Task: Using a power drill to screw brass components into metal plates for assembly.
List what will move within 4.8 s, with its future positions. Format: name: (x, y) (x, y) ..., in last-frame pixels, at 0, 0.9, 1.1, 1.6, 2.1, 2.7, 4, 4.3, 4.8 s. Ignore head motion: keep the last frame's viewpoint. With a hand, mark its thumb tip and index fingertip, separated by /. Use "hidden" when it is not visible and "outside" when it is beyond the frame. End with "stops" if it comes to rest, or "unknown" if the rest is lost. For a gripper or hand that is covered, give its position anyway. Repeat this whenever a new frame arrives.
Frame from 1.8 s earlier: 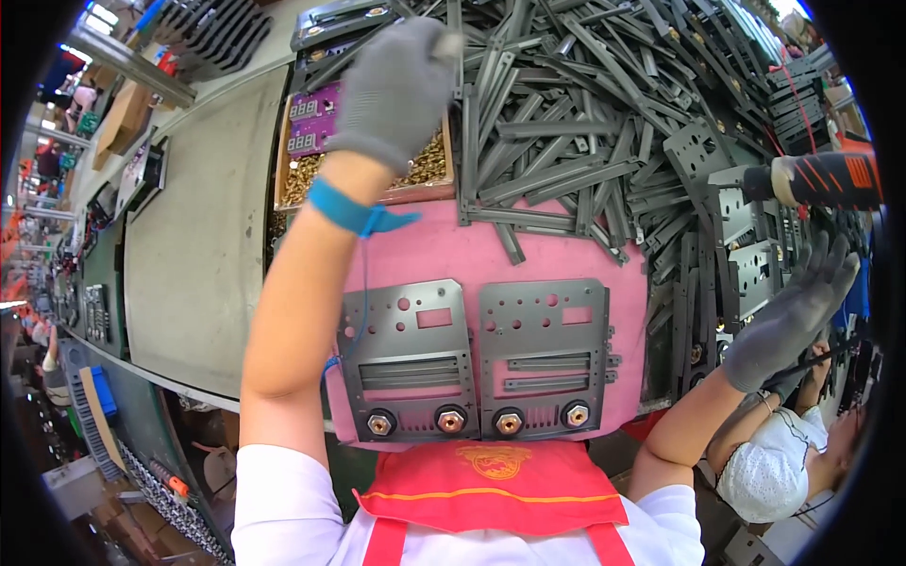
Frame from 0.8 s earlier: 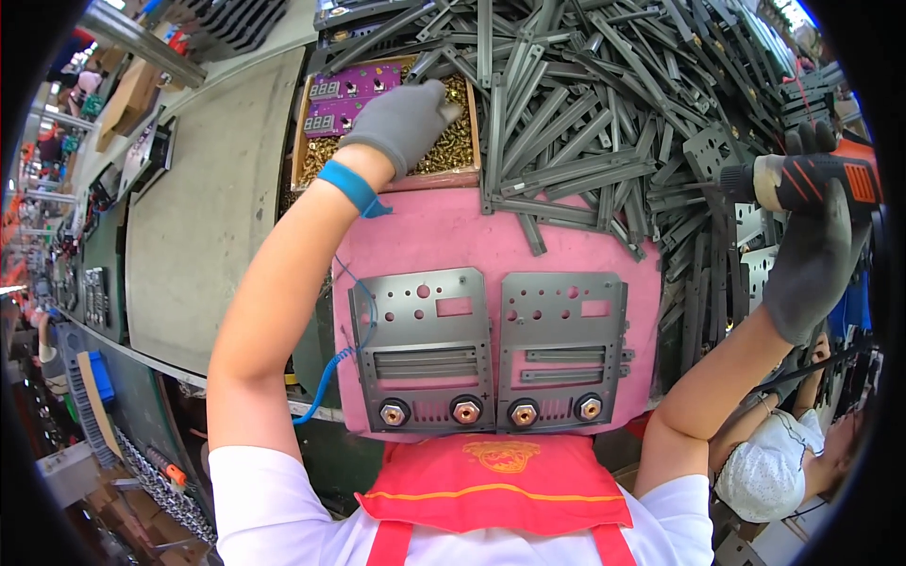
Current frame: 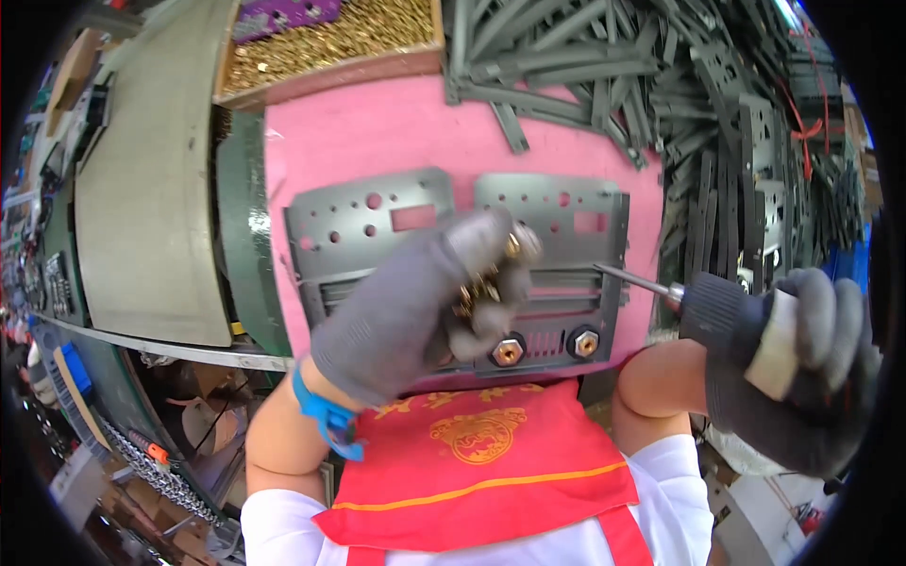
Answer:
orange and black power drill: (757, 337) (736, 354) (740, 361) (739, 294) (752, 252) (747, 257) (746, 364) (754, 354) (755, 346)
handful of brass screws: (478, 287) (547, 284) (512, 313) hidden hidden hidden hidden (579, 294) (569, 290)
grey metal panel with two brass sockets: (552, 266) (552, 266) (552, 266) (525, 265) (561, 256) (554, 246) (570, 241) stops
brass screw: hidden hidden (578, 290) (626, 257) (635, 239) (627, 244) (632, 251) stops
left hand: (493, 209)/(523, 248) (580, 269)/(592, 284) (512, 248)/(551, 293) (512, 391)/(527, 362) (544, 372)/(557, 355) (530, 359)/(545, 347) (599, 254)/(605, 249) (606, 232)/(610, 264) (607, 218)/(614, 249)
right hand: (813, 451)/(830, 364) (715, 318)/(754, 251) (764, 405)/(794, 376) (751, 327)/(779, 293) (779, 320)/(803, 293) (778, 308)/(804, 291) (794, 334)/(825, 357) (793, 340)/(820, 375) (801, 321)/(828, 367)

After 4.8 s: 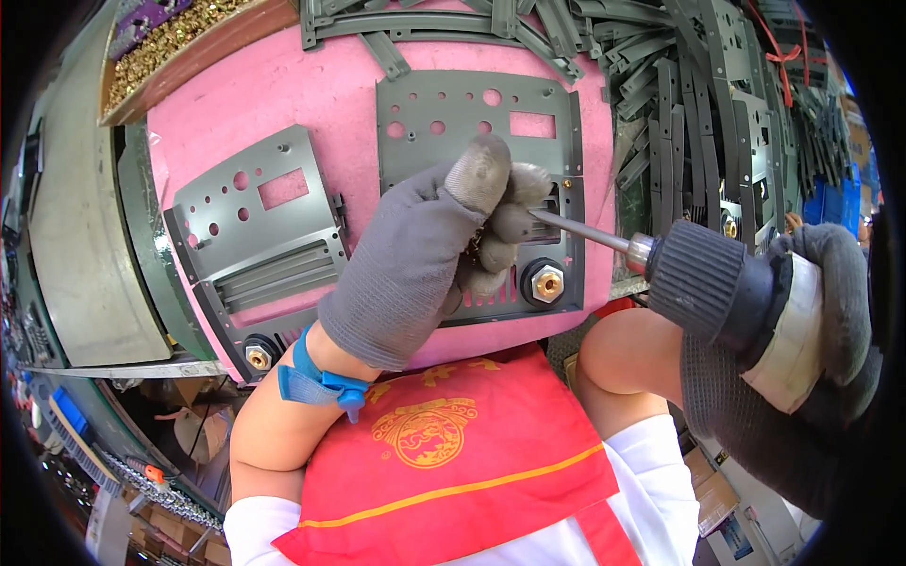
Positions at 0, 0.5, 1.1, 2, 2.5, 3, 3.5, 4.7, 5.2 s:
orange and black power drill: (757, 311) (745, 296) (739, 261) (703, 216) (700, 206) (697, 196) (691, 270) (740, 327) (739, 331)
handful of brass screws: (473, 249) hidden hidden hidden hidden hidden hidden hidden (481, 286)
grey metal panel with two brass sockets: (481, 177) (481, 177) (481, 177) (478, 204) (481, 214) (479, 218) (490, 205) stops
brass screw: hidden hidden (571, 202) (571, 206) (570, 216) (568, 225) hidden (567, 231) (567, 231)
left hand: (503, 140)/(541, 184) (499, 144)/(544, 208) (509, 267)/(509, 289) (461, 356)/(497, 311) (456, 361)/(489, 321) (493, 327)/(508, 309) (519, 268)/(519, 253) (538, 229)/(530, 207) (515, 187)/(532, 213)
right hand: (810, 271)/(846, 336) (805, 274)/(831, 343) (817, 282)/(837, 324) (835, 295)/(836, 279) unknown

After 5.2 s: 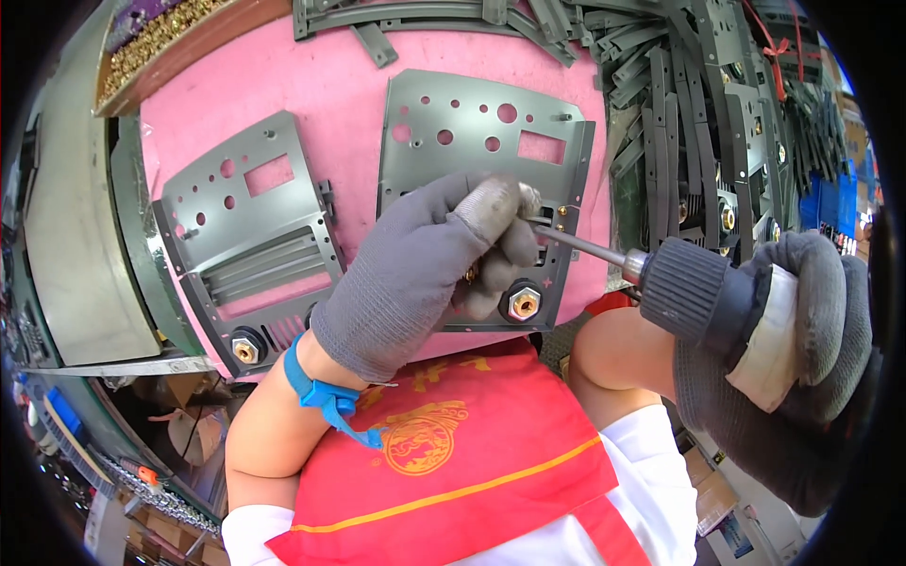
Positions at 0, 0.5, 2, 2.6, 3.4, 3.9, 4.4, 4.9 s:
orange and black power drill: (743, 318) (733, 326) (696, 315) (748, 327) (728, 335) (717, 356) (689, 326) (677, 322)
handful of brass screws: (471, 275) hidden hidden hidden (505, 291) (494, 316) hidden hidden
grey metal panel with two brass sockets: (481, 184) (481, 184) (493, 224) (502, 212) (502, 212) (502, 212) (493, 218) (477, 223)
brass screw: hidden (529, 227) (575, 259) (567, 262) stops
left hand: (505, 169)/(524, 200) (508, 170)/(539, 234) (466, 363)/(491, 334) (526, 300)/(541, 267) (531, 195)/(573, 247) (515, 210)/(570, 258) (453, 355)/(482, 326) (441, 364)/(471, 328)
right hand: (801, 469)/(803, 450) (829, 411)/(822, 422) (793, 369)/(794, 366) (823, 356)/(826, 345) (806, 415)/(826, 384) (788, 460)/(815, 428) (769, 420)/(796, 369) (748, 418)/(763, 375)

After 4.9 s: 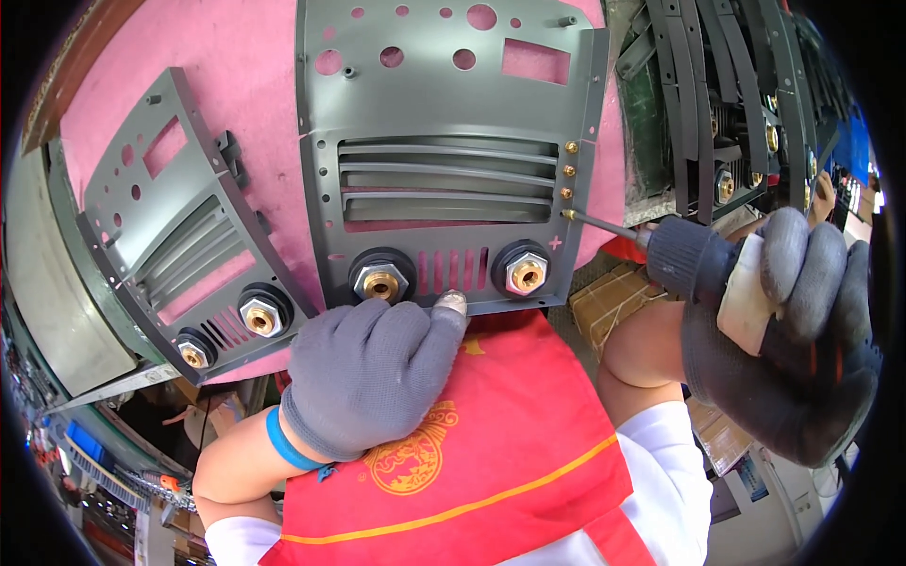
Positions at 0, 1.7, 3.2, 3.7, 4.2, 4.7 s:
orange and black power drill: (739, 280) (757, 387) outside outside outside outside
grey metal panel with two brass sockets: (447, 153) (430, 46) stops
grey metal panel with two brass sockets: (184, 238) (184, 238) (241, 215) (220, 199) stops
brass screw: hidden hidden (175, 177) (223, 137) (225, 151) (232, 157)
left hand: (421, 339)/(452, 291) (90, 259)/(159, 247) (267, 378)/(251, 345) (240, 365)/(227, 331) (254, 373)/(241, 333) (266, 371)/(246, 346)

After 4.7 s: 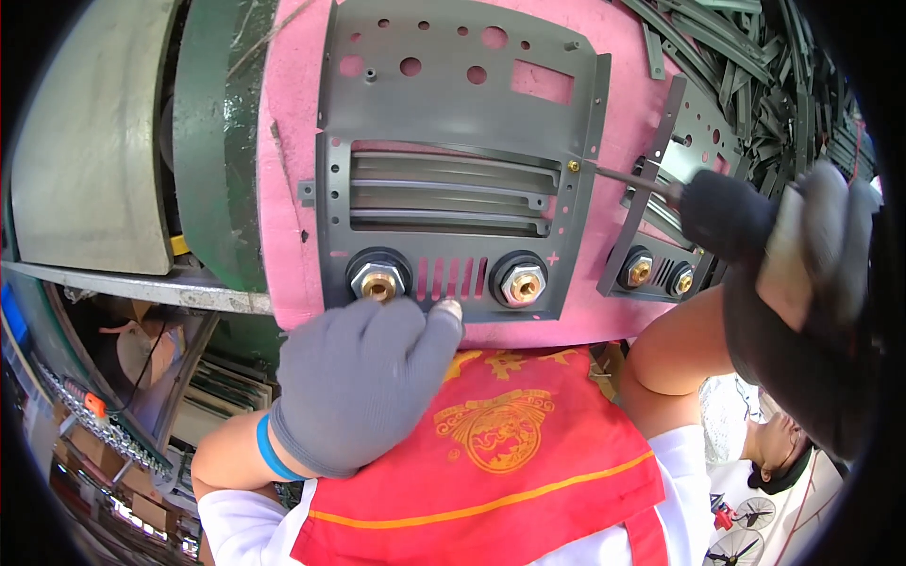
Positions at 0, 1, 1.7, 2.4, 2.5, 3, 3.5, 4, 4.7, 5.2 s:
orange and black power drill: (772, 243) (808, 324) (795, 337) (743, 245) (744, 244) (746, 232) (731, 237) (692, 255) (780, 323) (796, 318)
handful of brass screws: hidden (490, 243) hidden hidden hidden hidden hidden hidden hidden (471, 227)
grey metal panel with two brass sockets: (456, 167) (453, 144) (453, 144) (450, 168) (454, 167) (451, 160) (453, 169) (452, 182) (450, 158) (450, 158)
brass screw: hidden (518, 179) (538, 182) (568, 186) (572, 186) (570, 182) (569, 190) (562, 207) hidden hidden
left hand: (429, 343)/(441, 315) (517, 130)/(555, 161) (511, 127)/(543, 195) (401, 333)/(417, 293) (392, 334)/(418, 299) (393, 329)/(411, 297) (393, 339)/(419, 307) (399, 345)/(421, 319) (506, 129)/(538, 147) (480, 94)/(554, 161)

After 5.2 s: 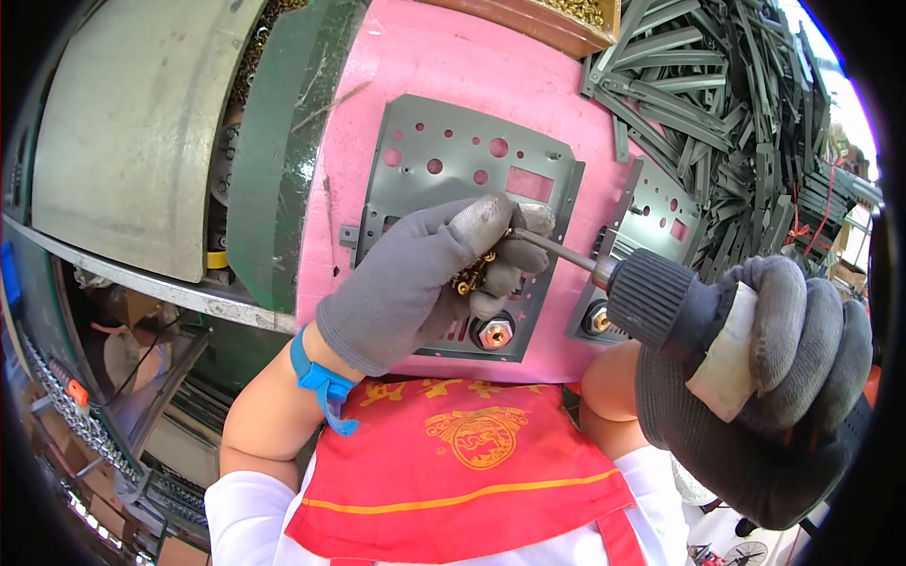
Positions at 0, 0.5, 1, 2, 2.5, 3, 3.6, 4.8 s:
orange and black power drill: (708, 328) (696, 345) (705, 327) (665, 314) (654, 310) (659, 308) (635, 312) (698, 364)
handful of brass screws: (471, 275) (475, 295) hidden hidden hidden hidden hidden hidden
grey metal panel with two brass sockets: (462, 219) (462, 219) (462, 219) (429, 235) (440, 231) (439, 226) (439, 237) (442, 222)
brass screw: (510, 231) (503, 248) (531, 235) (516, 256) (519, 267) (522, 263) (513, 275) hidden
left hand: (487, 181)/(535, 231) (479, 203)/(543, 241) (454, 377)/(460, 334) (382, 370)/(406, 343) (383, 363)/(408, 335) (393, 361)/(419, 330) (396, 375)/(418, 348) (500, 215)/(520, 246)
right hand: (798, 473)/(797, 423) (804, 477)/(795, 437) (809, 416)/(810, 395) (758, 425)/(764, 398) (734, 454)/(743, 419) (714, 463)/(726, 423) (681, 470)/(704, 416) (716, 530)/(748, 465)

